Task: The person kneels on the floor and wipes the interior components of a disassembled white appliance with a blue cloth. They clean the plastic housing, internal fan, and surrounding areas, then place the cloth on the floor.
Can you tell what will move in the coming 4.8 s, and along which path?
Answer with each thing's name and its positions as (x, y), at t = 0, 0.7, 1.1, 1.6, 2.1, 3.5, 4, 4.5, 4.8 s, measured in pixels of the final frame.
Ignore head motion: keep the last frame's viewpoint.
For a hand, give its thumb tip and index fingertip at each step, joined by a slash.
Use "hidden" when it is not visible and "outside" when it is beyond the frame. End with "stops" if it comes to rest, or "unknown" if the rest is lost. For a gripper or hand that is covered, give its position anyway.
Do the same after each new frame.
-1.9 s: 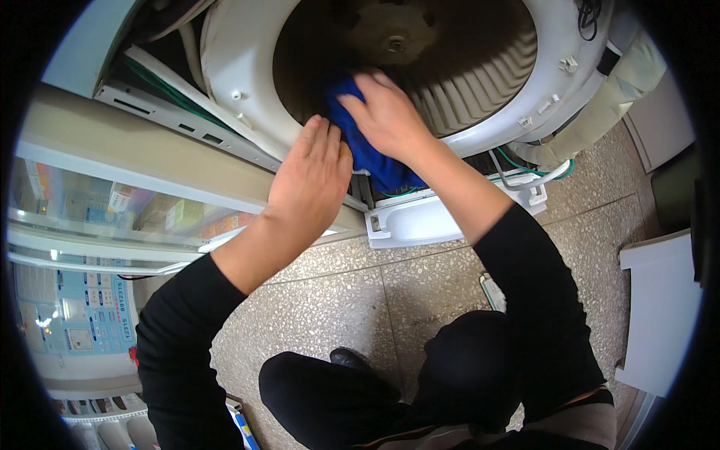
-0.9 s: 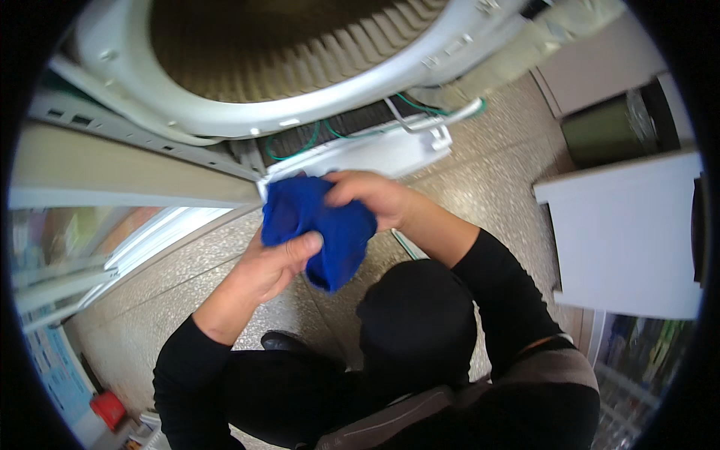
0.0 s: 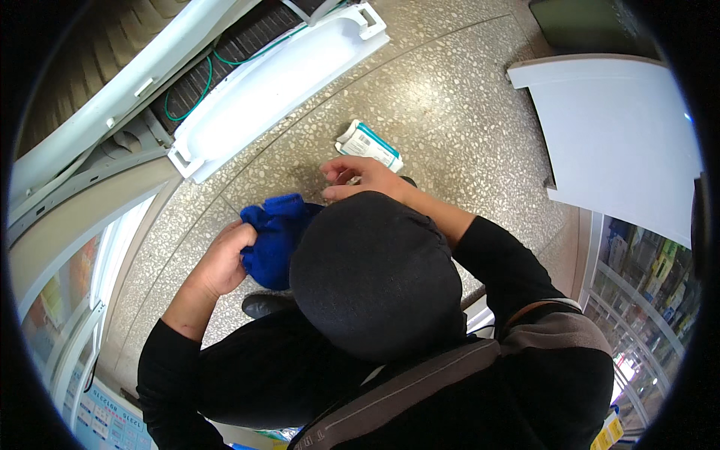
blue cloth: (276, 238) (300, 62) (262, 240) (218, 193) (283, 103) (280, 178) (183, 238) (235, 257) (230, 236)
left hand: (261, 231)/(278, 220) (194, 250)/(202, 234) (199, 280)/(204, 260) (190, 274)/(197, 254) (195, 258)/(202, 240) (258, 233)/(255, 201) (181, 224)/(186, 225) (231, 235)/(227, 233) (233, 228)/(234, 223)
right hand: (324, 204)/(314, 184) (284, 91)/(286, 63) (275, 234)/(252, 219) (251, 205)/(228, 203) (271, 143)/(266, 115) (305, 182)/(293, 160) (360, 156)/(358, 143) (385, 153)/(384, 139) (372, 169)/(383, 135)

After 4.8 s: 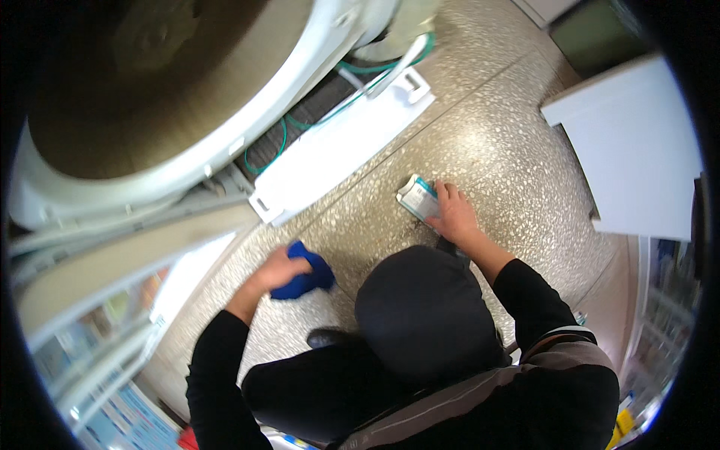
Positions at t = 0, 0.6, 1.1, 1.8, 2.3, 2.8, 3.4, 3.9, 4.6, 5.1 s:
blue cloth: (304, 273) (374, 362) hidden hidden hidden hidden hidden hidden hidden hidden
small white and teal box: (420, 199) (537, 129) hidden hidden hidden hidden hidden hidden hidden hidden
left hand: (307, 266)/(307, 263) (387, 356)/(392, 334) unknown
right hand: (431, 218)/(439, 187) (488, 155)/(484, 150) (627, 42)/(615, 40) unknown

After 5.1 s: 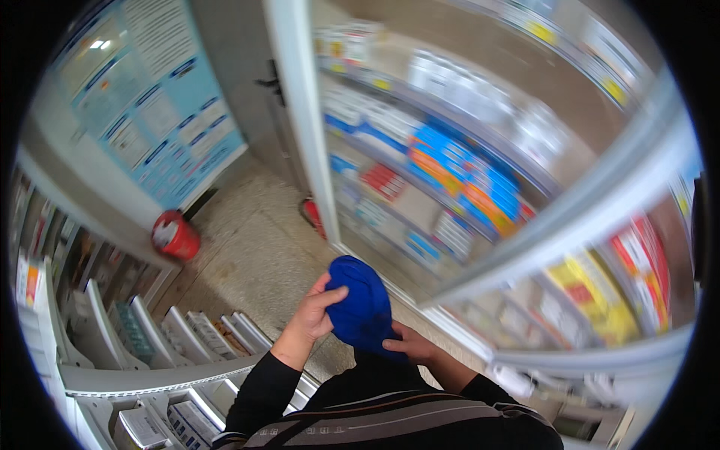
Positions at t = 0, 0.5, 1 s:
blue cloth: (360, 306) (261, 196) (253, 180)
left hand: (339, 290)/(346, 273) (202, 200)/(201, 190) (273, 103)/(275, 95)
right hand: (380, 342)/(369, 322) (257, 202)/(257, 196) (245, 180)/(258, 179)

